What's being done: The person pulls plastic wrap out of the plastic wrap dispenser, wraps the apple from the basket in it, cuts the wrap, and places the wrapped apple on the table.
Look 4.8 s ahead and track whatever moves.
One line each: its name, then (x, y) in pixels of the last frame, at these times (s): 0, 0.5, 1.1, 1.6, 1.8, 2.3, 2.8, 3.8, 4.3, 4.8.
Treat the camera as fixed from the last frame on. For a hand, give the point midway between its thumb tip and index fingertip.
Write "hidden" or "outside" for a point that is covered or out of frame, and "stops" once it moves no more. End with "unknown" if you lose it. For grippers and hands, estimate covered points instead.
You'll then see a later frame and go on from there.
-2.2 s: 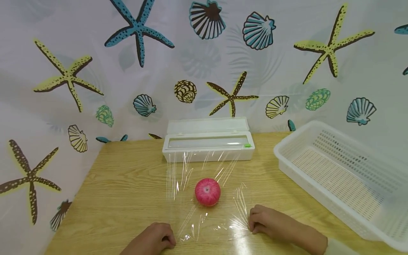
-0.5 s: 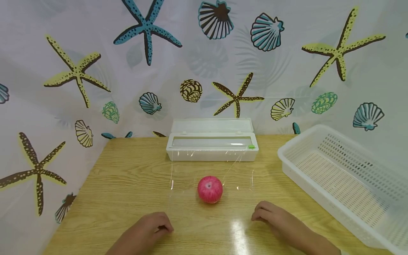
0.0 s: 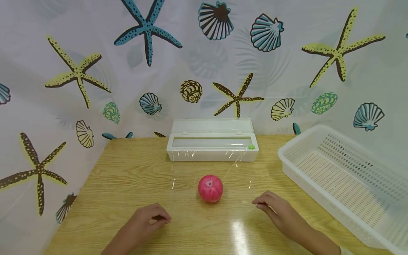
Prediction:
left hand: (172, 218) (173, 208) (173, 198) (176, 184) (177, 182) (178, 180) (181, 181) (185, 183) (185, 184) (182, 178)
right hand: (254, 203) (253, 193) (251, 184) (251, 180) (252, 180) (250, 179) (247, 182) (242, 184) (242, 183) (246, 177)

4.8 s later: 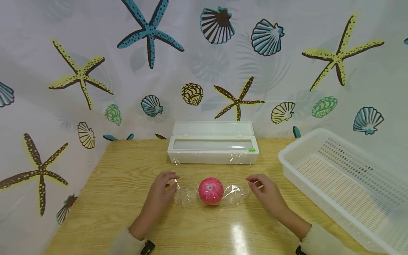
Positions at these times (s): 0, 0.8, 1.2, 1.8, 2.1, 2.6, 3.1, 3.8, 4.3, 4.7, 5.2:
red apple: (211, 191) (211, 191) (211, 190) (211, 186) (212, 186) (212, 185) (212, 184) (211, 180) (210, 175) (210, 171) (210, 169)
sheet of clear plastic wrap: (212, 186) (211, 186) (212, 185) (211, 180) (212, 180) (212, 180) (212, 179) (211, 175) (211, 171) (210, 168) (210, 167)
left hand: (182, 180) (208, 196) (210, 191) (212, 185) (213, 184) (214, 182) (214, 181) (210, 178) (209, 174) (208, 169) (208, 168)
right hand: (246, 179) (219, 196) (216, 194) (215, 184) (215, 182) (214, 181) (215, 180) (214, 177) (214, 173) (216, 169) (216, 168)

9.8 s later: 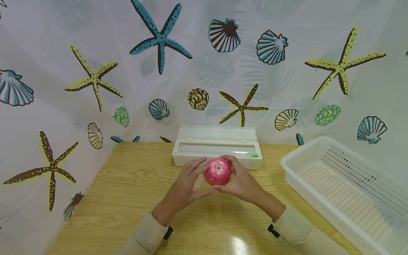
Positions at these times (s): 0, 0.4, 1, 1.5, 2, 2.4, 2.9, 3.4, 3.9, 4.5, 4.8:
left hand: (212, 177) (215, 176) (218, 177) (219, 178) (220, 178) (219, 178) (217, 177) (217, 176) (215, 173) stops
right hand: (217, 171) (217, 170) (218, 170) (218, 172) (218, 172) (217, 172) (222, 172) (219, 180) stops

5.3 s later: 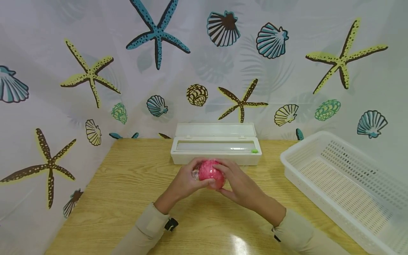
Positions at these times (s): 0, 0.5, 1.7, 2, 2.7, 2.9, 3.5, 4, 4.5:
left hand: (213, 168) (212, 168) (213, 170) (209, 167) (203, 175) (205, 179) (210, 181) (213, 179) (213, 179)

